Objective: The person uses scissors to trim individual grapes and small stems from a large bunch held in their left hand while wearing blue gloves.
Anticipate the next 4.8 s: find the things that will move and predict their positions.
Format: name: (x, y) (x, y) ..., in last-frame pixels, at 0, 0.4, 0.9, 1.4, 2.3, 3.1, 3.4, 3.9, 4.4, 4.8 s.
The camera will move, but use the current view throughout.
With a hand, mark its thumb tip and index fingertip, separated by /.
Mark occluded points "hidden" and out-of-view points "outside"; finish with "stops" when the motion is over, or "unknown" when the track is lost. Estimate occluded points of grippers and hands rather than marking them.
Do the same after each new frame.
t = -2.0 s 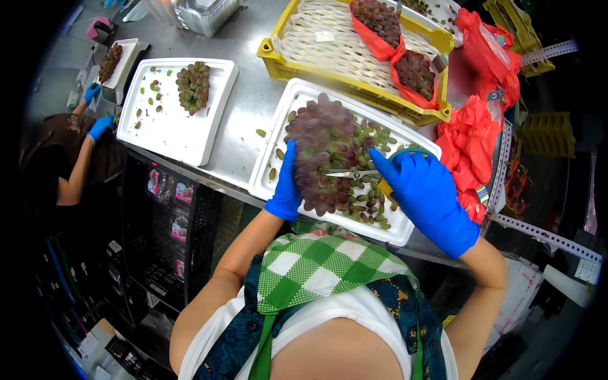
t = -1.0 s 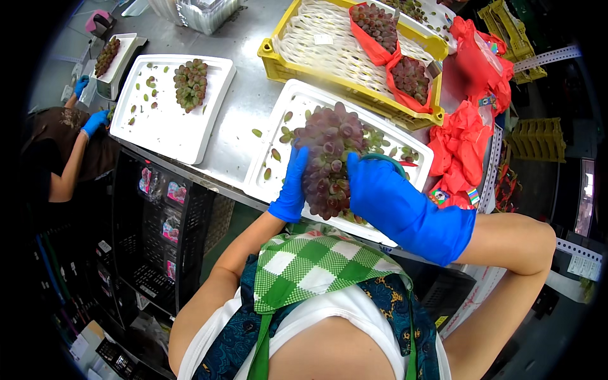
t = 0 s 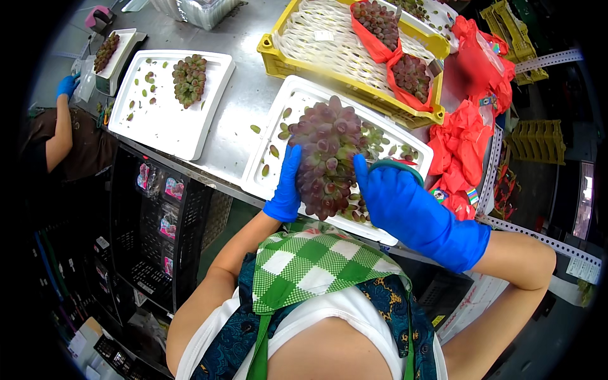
large purple grape bunch: (328, 157) (328, 156) (331, 156) (332, 155) (318, 149) (317, 146) (312, 143) (303, 138) (297, 137) (292, 137)
yellow and green handled scissors: (359, 178) (359, 177) (372, 183) (372, 176) (361, 187) (314, 180) (357, 167) (365, 204) (359, 196) (352, 191)
left hand: (295, 148)/(315, 139) (297, 147)/(316, 137) (301, 147)/(322, 138) (302, 143)/(323, 133) (280, 140)/(317, 131) (284, 142)/(313, 136) (275, 133)/(306, 122) (263, 135)/(287, 120) (258, 139)/(277, 119) (256, 140)/(275, 120)
right hand: (385, 181)/(359, 153) (389, 180)/(366, 155) (396, 185)/(383, 166) (389, 180)/(378, 156) (370, 204)/(363, 169) (334, 193)/(321, 164) (365, 193)/(356, 152) (370, 221)/(371, 196) (362, 210)/(375, 205) (358, 207)/(361, 188)

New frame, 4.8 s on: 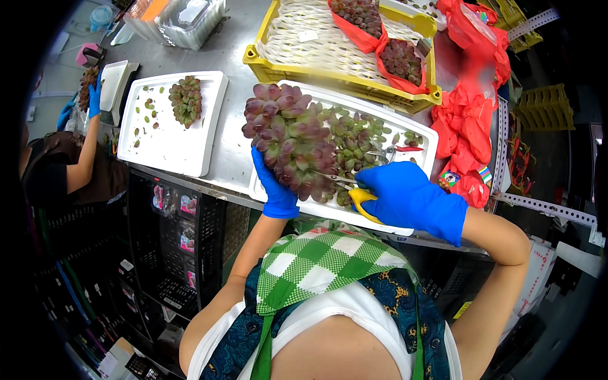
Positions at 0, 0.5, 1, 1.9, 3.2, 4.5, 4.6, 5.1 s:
yellow and green handled scissors: (353, 187) (355, 187) (354, 188) (345, 191) (345, 197) stops
right hand: (361, 202)/(363, 183) (367, 206)/(366, 185) (357, 205)/(369, 193) (337, 208)/(357, 204) (341, 220)/(350, 219) (342, 209)/(354, 221) (342, 208)/(349, 223) (337, 209)/(346, 223)

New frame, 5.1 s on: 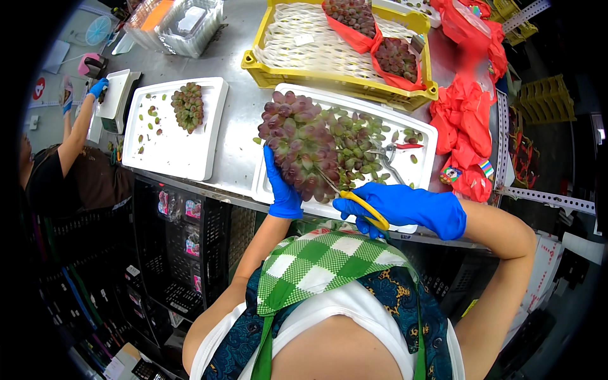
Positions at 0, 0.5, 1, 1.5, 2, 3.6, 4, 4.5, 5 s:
large purple grape bunch: (299, 145) (303, 147) (307, 148) (306, 146) hidden (304, 138) (299, 142) (309, 146) (313, 144)
yellow and green handled scissors: (342, 194) (347, 195) (348, 194) (350, 195) (348, 194) (316, 184) (363, 173) (355, 169) (357, 168)
right hand: (336, 206)/(346, 221) (339, 200)/(351, 224) (342, 210)/(357, 219) (342, 203)/(352, 222) (339, 197)/(343, 222) (334, 192)/(320, 164) (379, 180)/(361, 149) (377, 165)/(349, 145) (383, 159)/(358, 142)

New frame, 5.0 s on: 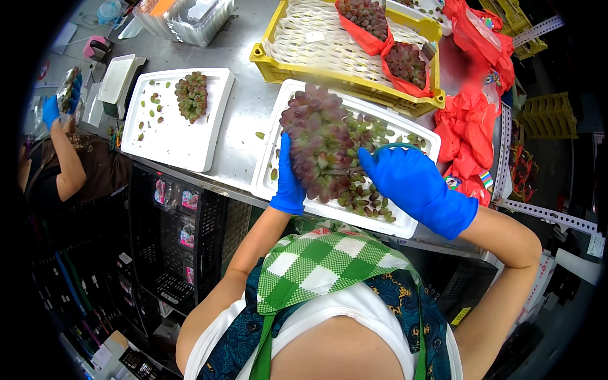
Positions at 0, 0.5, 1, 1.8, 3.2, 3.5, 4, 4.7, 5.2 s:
large purple grape bunch: (317, 142) (312, 137) (312, 134) (311, 95) (307, 142) (316, 146) (327, 156) (326, 152) (331, 154)
yellow and green handled scissors: (361, 170) (365, 168) (360, 164) (384, 143) (381, 139) (387, 135) (337, 133) (381, 125) (379, 130)
left hand: (284, 137)/(310, 124) (277, 132)/(304, 116) (278, 133)/(303, 118) (277, 97)/(301, 83) (289, 123)/(309, 104) (299, 133)/(313, 116) (299, 136)/(325, 133) (292, 137)/(314, 131) (300, 138)/(320, 131)
right hand: (387, 164)/(365, 145) (390, 159)/(374, 140) (386, 159)/(367, 140) (402, 151)/(390, 125) (383, 152)/(380, 117) (376, 150)/(380, 116) (347, 142)/(336, 104) (402, 123)/(389, 99) (403, 125)/(390, 107)

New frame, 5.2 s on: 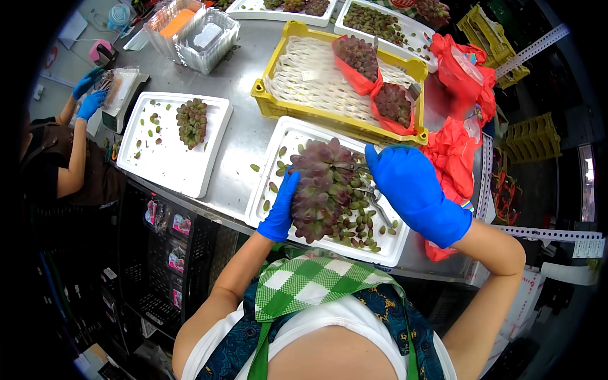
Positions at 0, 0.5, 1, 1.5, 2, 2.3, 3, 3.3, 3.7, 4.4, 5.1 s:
large purple grape bunch: (321, 188) (336, 195) (335, 194) (335, 192) (334, 193) (334, 192) (335, 193) (331, 194) (330, 187) (314, 174) (311, 179)
yellow and green handled scissors: (367, 167) (381, 178) (380, 177) (376, 174) (375, 176) (374, 173) (374, 172) (378, 189) (370, 180) (354, 166) (345, 168)
left hand: (293, 173)/(311, 167) (311, 177)/(337, 179) (316, 178)/(331, 173) (314, 179)/(327, 172) (311, 177)/(326, 171) (313, 178)/(327, 171) (311, 178)/(331, 175) (307, 180)/(327, 176) (309, 176)/(312, 163) (274, 163)/(313, 157) (296, 178)/(305, 163)
right hand: (388, 163)/(377, 147) (396, 179)/(389, 160) (395, 174)/(394, 163) (395, 172)/(394, 163) (391, 177)/(389, 170) (393, 170)/(390, 160) (390, 175)/(388, 166) (394, 196)/(385, 170) (359, 184)/(359, 170) (353, 165)/(336, 156) (338, 183)/(343, 144)

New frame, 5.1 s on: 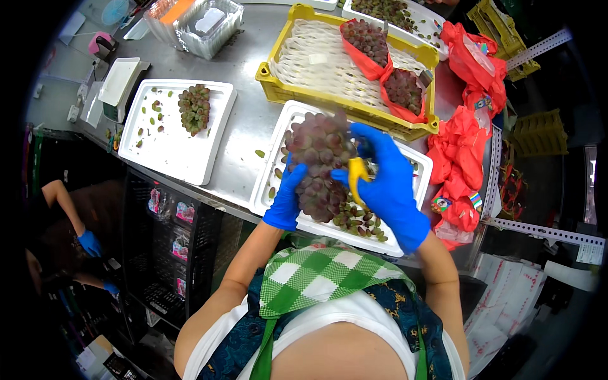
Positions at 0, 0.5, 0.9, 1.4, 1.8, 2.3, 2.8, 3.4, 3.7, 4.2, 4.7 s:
large purple grape bunch: (319, 165) (331, 181) (329, 178) (331, 179) (331, 180) (326, 181) (326, 198) (327, 185) (325, 185) (325, 182) (323, 176)
yellow and green handled scissors: (355, 156) (360, 151) (374, 185) (375, 178) (372, 176) (401, 176) (331, 168) (357, 160) (380, 170) (375, 184) hidden
left hand: (303, 164)/(313, 149) (311, 170)/(325, 161) (316, 176)/(316, 157) (323, 184)/(319, 155) (323, 184)/(321, 161) (311, 183)/(319, 166) (308, 187)/(319, 176) (311, 188)/(322, 174) (310, 186)/(319, 173) (311, 188)/(319, 170) (306, 175)/(314, 164)
right hand: (348, 171)/(354, 130) (354, 165)/(359, 134) (385, 198)/(378, 177) (390, 189)/(382, 164) (390, 181)/(370, 160) (399, 192)/(399, 157) (339, 181)/(338, 148) (346, 170)/(349, 148) (384, 175)/(380, 148) (391, 188)/(383, 164) (373, 188)/(375, 187)

